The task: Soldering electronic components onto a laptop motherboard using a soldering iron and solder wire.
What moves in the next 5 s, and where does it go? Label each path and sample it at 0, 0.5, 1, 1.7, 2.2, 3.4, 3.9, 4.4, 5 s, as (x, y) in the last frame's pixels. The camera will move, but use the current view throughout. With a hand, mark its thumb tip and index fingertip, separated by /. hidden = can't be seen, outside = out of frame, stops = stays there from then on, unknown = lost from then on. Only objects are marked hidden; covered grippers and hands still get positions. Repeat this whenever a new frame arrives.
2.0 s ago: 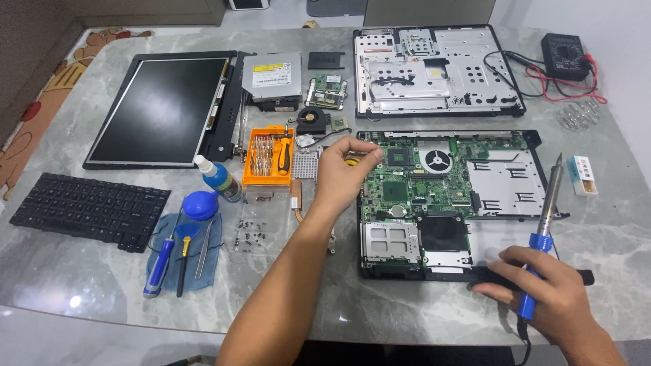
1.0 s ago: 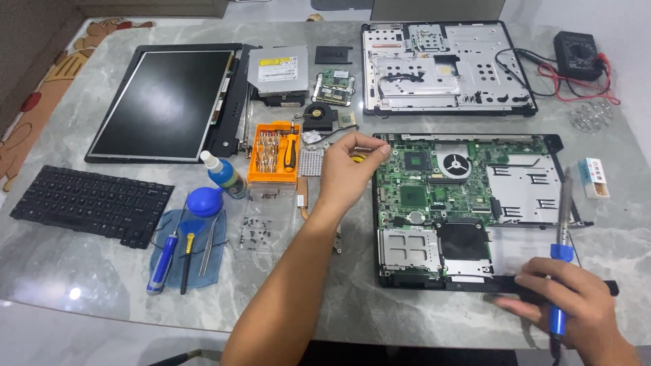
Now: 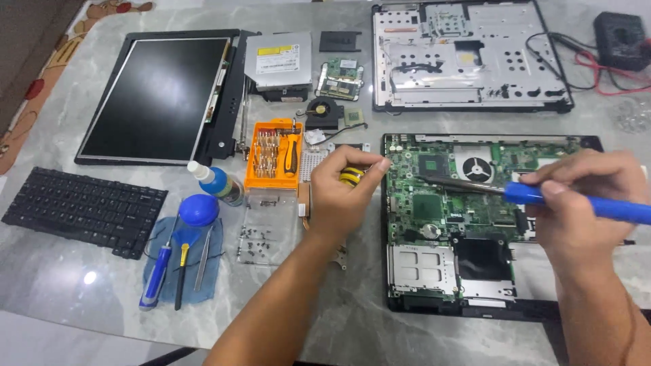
blue-handled soldering iron: (527, 194) (526, 201) (517, 204) (514, 178) (525, 198) (512, 244) (506, 247) stops
yellow spool of solder wire: (352, 176) (358, 181) (365, 183) (358, 180) (364, 183) (371, 203) stops
left hand: (383, 162)/(380, 163) (392, 168)/(388, 169) (399, 175)/(395, 177) (391, 170)/(389, 173) (397, 177)/(394, 178) (408, 208)/(405, 205) (405, 208)/(397, 205) stops
right hand: (545, 184)/(563, 176) (544, 187)/(557, 183) (532, 186)/(543, 184) (527, 155)/(541, 152) (541, 174)/(555, 171) (532, 234)/(543, 237) (527, 237)/(535, 241) (521, 235)/(529, 241) (520, 236)/(529, 241)

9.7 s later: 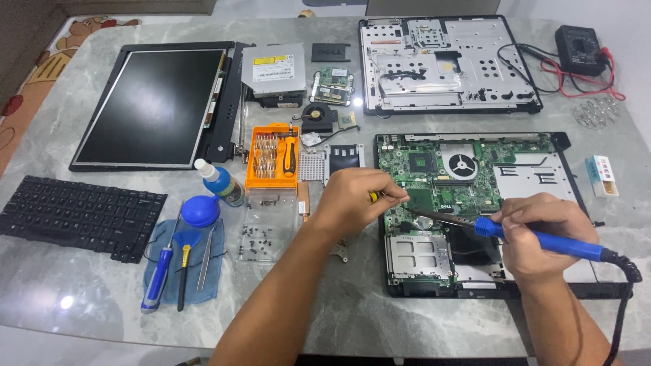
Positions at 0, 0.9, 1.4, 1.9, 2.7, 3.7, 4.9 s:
blue-handled soldering iron: (490, 228) (490, 227) (490, 227) (497, 227) (492, 226) (503, 210) (507, 201)
right hand: (504, 213)/(512, 222) (506, 215)/(515, 221) (504, 214)/(514, 221) (510, 213)/(521, 218) (509, 213)/(519, 216) (522, 193)/(533, 193) (522, 189)/(532, 188)

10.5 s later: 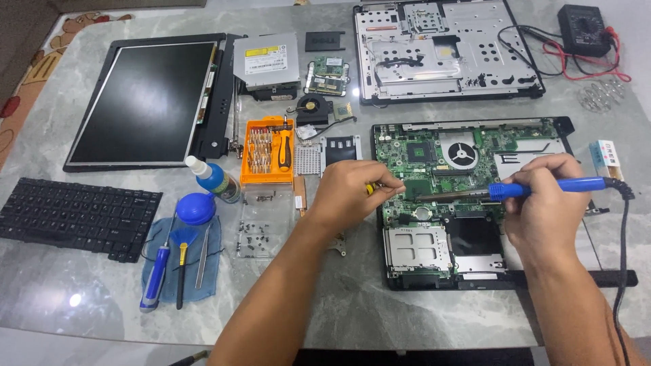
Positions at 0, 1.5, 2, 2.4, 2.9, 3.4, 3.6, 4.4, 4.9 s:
blue-handled soldering iron: (505, 191) (501, 191) (500, 191) (500, 191) (509, 190) (503, 190) (503, 190) (559, 172) outside
yellow spool of solder wire: (370, 188) (371, 189) (372, 189) (372, 189) (370, 188) (369, 188) (370, 187) (354, 171) (362, 180)
left hand: (404, 190)/(396, 189) (405, 190)/(398, 189) (406, 191)/(400, 190) (407, 193)/(400, 191) (404, 191)/(398, 189) (404, 191)/(397, 189) (404, 190)/(397, 189) (390, 164)/(386, 159) (353, 151)/(358, 154)
right hand: (520, 174)/(532, 175) (515, 174)/(526, 175) (516, 175)/(527, 175) (516, 174)/(526, 174) (524, 174)/(535, 175) (519, 173)/(529, 174) (519, 173)/(530, 174) (591, 166)/(606, 164) outside

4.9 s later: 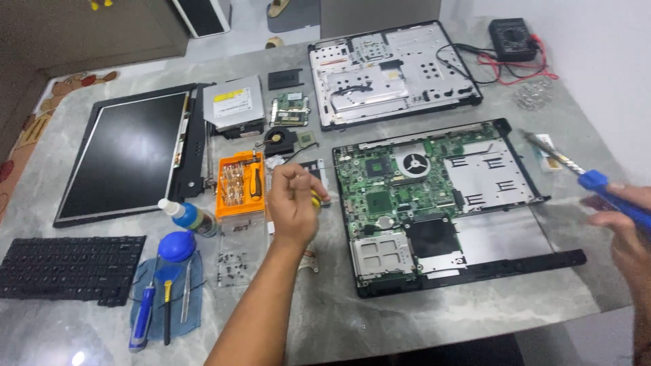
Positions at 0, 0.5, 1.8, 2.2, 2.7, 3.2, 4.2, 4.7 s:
blue-handled soldering iron: (596, 183) (628, 191) (595, 182) (590, 179) stops
yellow spool of solder wire: (315, 200) (322, 208) hidden (329, 213) (353, 231) (360, 240) (346, 224) (374, 238)
left hand: (302, 176)/(310, 177) (308, 179)/(325, 191) (321, 185)/(329, 197) (326, 186)/(336, 196) (337, 182)/(355, 205) (367, 191)/(377, 206) (373, 204)/(377, 210) (384, 203)/(383, 212)
right hand: (599, 206)/(607, 187) (621, 214)/(609, 224) (633, 224)/(579, 182) outside/(630, 176) (457, 238)/(440, 226) (378, 175)/(364, 174) (405, 197)/(382, 200) (438, 166)/(416, 162)

